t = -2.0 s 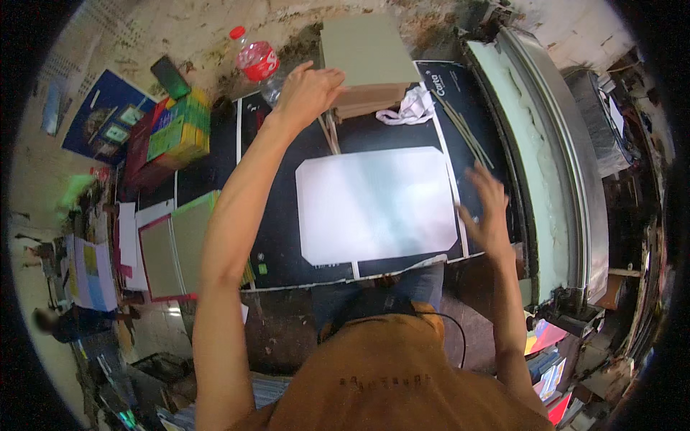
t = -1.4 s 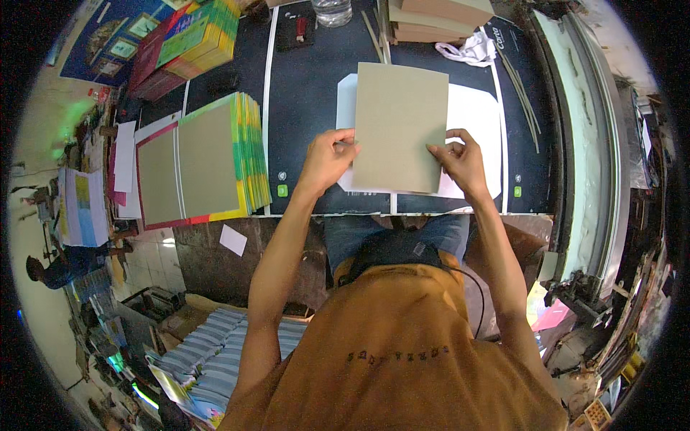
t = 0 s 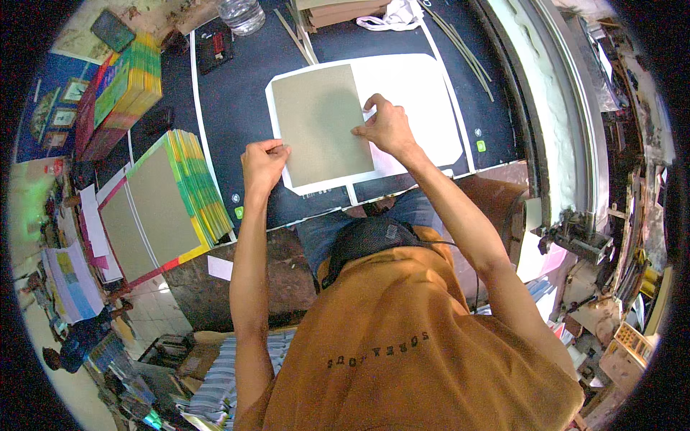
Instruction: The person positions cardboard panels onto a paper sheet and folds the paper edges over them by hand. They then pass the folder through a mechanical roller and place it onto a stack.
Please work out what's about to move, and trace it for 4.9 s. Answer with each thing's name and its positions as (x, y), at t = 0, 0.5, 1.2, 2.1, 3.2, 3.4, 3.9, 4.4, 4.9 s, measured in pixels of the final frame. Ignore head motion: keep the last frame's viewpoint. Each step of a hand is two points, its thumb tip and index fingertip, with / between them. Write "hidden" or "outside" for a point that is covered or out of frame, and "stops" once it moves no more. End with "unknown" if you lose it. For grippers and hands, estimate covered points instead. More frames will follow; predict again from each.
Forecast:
narrow cardboard spine strip: hidden hidden hidden (363, 67) (368, 108) (373, 105) stops
grey cardboard panel: hidden hidden hidden hidden hidden hidden hidden (553, 40) (407, 109)
left hand: (289, 148)/(279, 141) (330, 126)/(315, 101) (347, 137)/(341, 110) (313, 144)/(306, 127) (372, 129)/(366, 98) (369, 132)/(362, 100) (370, 123)/(356, 90) (378, 147)/(363, 102) (385, 145)/(368, 103)
right hand: (357, 131)/(368, 111) (387, 134)/(395, 106) (389, 129)/(395, 103) (375, 87)/(383, 90) (385, 169)/(388, 176) (407, 84)/(413, 82) outside (601, 59)/(599, 53) (443, 101)/(451, 97)

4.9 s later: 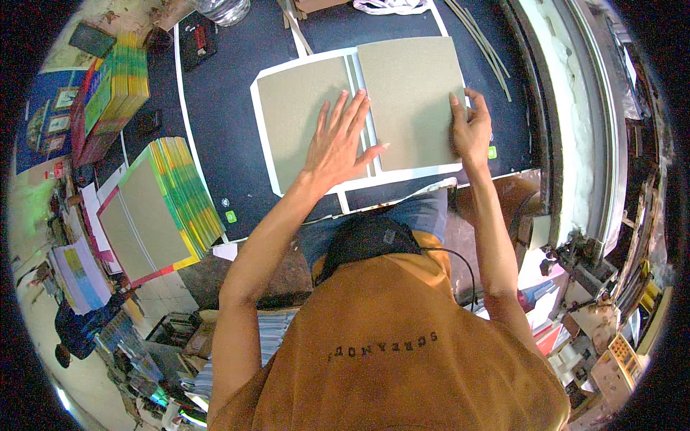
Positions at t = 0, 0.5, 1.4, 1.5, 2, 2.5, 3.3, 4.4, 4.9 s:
left hand: (384, 148)/(366, 99) (383, 150)/(370, 103) (381, 150)/(366, 101) (379, 149)/(362, 95) (375, 153)/(361, 94) (376, 146)/(359, 80) (378, 163)/(358, 94) (338, 118)/(325, 84) (355, 112)/(351, 75)
right hand: (453, 99)/(463, 94) (450, 104)/(463, 99) (390, 103)/(412, 70) (391, 103)/(413, 70) unknown

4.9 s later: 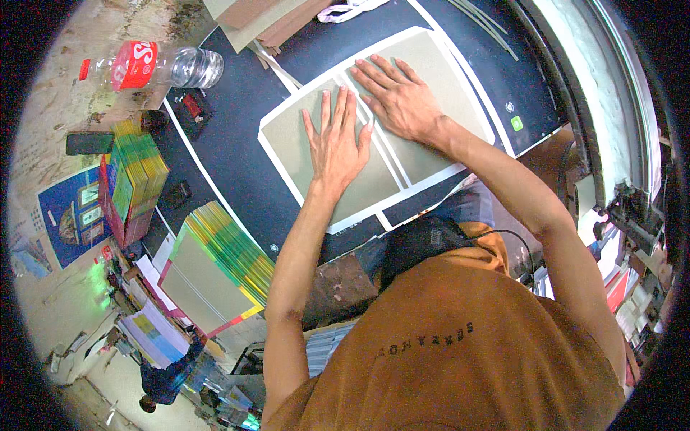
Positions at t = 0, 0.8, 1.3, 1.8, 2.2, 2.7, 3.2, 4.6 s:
paper cover sheet, white with a colourful printed side: (377, 135) (372, 128) (375, 132) (380, 143) (380, 148) (382, 144) (381, 148) (369, 139)
left hand: (367, 125)/(348, 91) (346, 84)/(330, 54) (346, 85)/(329, 56) (333, 117)/(311, 100) (352, 100)/(330, 72) (330, 127)/(301, 107) (377, 91)/(340, 61) (375, 196)/(360, 170)
right hand: (369, 100)/(357, 69) (377, 66)/(351, 43) (376, 65)/(362, 44) (406, 70)/(411, 49) (353, 97)/(350, 61) (378, 81)/(387, 42) (392, 76)/(400, 35) (425, 170)/(423, 137)

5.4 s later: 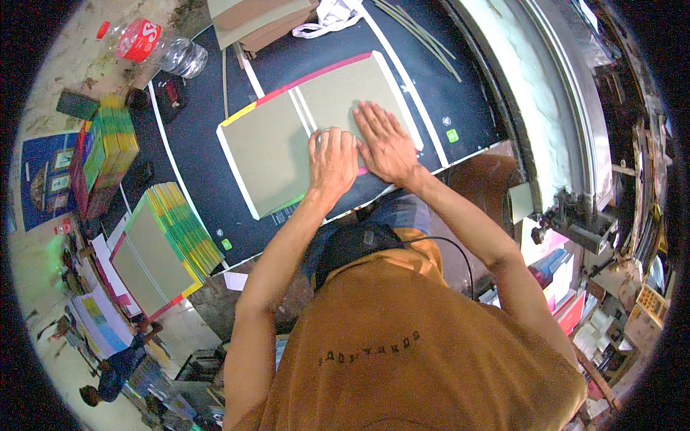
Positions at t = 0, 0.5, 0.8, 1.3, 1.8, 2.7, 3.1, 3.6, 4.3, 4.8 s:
paper cover sheet, white with a colourful printed side: (309, 125) (316, 129) (316, 134) (314, 132) (321, 140) (333, 170) (332, 157) (332, 155) (335, 159) (337, 160)
grey cardboard panel: (270, 152) (270, 152) (270, 152) (263, 157) (267, 159) (276, 166) (275, 160) (281, 155) (291, 161) (293, 159)
narrow cardboard spine strip: (308, 124) (308, 124) (308, 124) (303, 136) (308, 147) (315, 171) (313, 159) (324, 153) (334, 159) (337, 160)
grey cardboard panel: (350, 106) (350, 106) (350, 106) (337, 122) (348, 137) (345, 172) (349, 160) (356, 156) (367, 164) (373, 163)
left hand: (357, 146)/(349, 138) (318, 168)/(297, 145) (290, 173)/(279, 158) (331, 148)/(306, 125) (291, 175)/(252, 165) (297, 203)/(259, 209) (278, 211)/(255, 211) (265, 210)/(257, 215) (256, 208)/(253, 212) (271, 160)/(259, 167)
right hand: (362, 142)/(359, 112) (326, 155)/(334, 118) (345, 143)/(358, 100) (361, 117)/(366, 89) (351, 105)/(345, 49) (270, 132)/(259, 92) (280, 126)/(253, 101) (279, 110)/(261, 100) (276, 128)/(261, 101) (281, 129)/(245, 95)

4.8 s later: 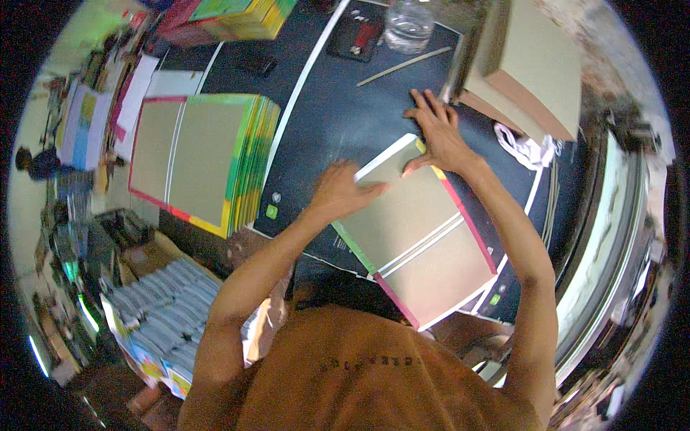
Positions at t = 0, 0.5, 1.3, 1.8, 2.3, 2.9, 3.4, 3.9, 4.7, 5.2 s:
paper cover sheet, white with a colourful printed side: (420, 245) (418, 249) (411, 253) (414, 254) (417, 249) (420, 244) (418, 255) (428, 253) (425, 248) (430, 256)
grey cardboard panel: (390, 205) (392, 211) (392, 211) (392, 213) (397, 205) (406, 282) (412, 291) (418, 288) (417, 289) (427, 298)
narrow cardboard spine strip: (420, 245) (414, 250) (414, 250) (414, 253) (418, 246) (418, 242) (417, 254) (427, 252) (426, 250) (433, 260)
grey cardboard panel: (440, 274) (437, 280) (437, 280) (436, 284) (449, 274) (444, 204) (431, 208) (437, 202) (438, 206) (441, 216)
left hand: (377, 190)/(356, 177) (394, 200)/(373, 171) (398, 190)/(377, 152) (363, 203)/(349, 169) (363, 170)/(350, 143) (382, 244)/(359, 242) (413, 201)/(386, 158) (394, 168)/(387, 148) (393, 156)/(387, 149) (371, 148)/(380, 164)
right hand: (406, 175)/(410, 115) (399, 191)/(399, 157) (398, 186)/(397, 153) (409, 172)/(419, 140) (426, 239)/(465, 217) (424, 222)/(445, 193) (454, 205)/(499, 189) (479, 198)/(497, 183) (478, 190)/(495, 181) (462, 190)/(494, 176)

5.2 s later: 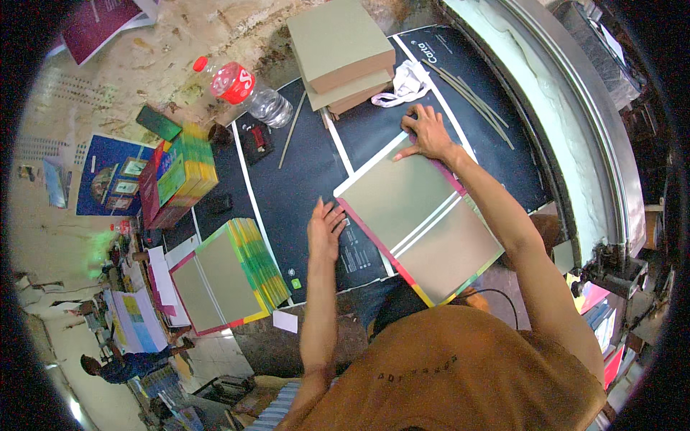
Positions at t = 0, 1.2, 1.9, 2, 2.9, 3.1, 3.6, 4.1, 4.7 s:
paper cover sheet, white with a colourful printed side: (427, 223) (423, 229) (423, 228) (424, 230) (427, 219) (409, 210) (395, 236) (369, 218) (382, 227)
grey cardboard panel: (451, 252) (450, 255) (450, 255) (450, 255) (455, 249) (443, 230) hidden hidden hidden
narrow cardboard spine strip: (427, 223) (424, 228) (424, 228) (424, 228) (426, 218) (409, 210) (394, 240) hidden hidden
grey cardboard panel: (397, 192) (402, 200) (402, 200) (402, 200) (397, 197) (378, 192) (365, 226) hidden hidden
left hand: (316, 199)/(336, 202) (385, 202)/(361, 184) (403, 188)/(373, 165) (389, 209)/(360, 187) (351, 176)/(342, 164) (454, 303)/(453, 274) (398, 264)/(394, 262) (372, 217)/(345, 200) (389, 214)/(363, 192)
right hand: (398, 161)/(408, 129) (397, 167)/(399, 138) (400, 165)/(400, 140) (400, 163)/(401, 138) (507, 222)/(497, 233) (492, 200)/(485, 208) (413, 255)/(407, 246) (420, 156)/(423, 168) (397, 198)/(409, 162)

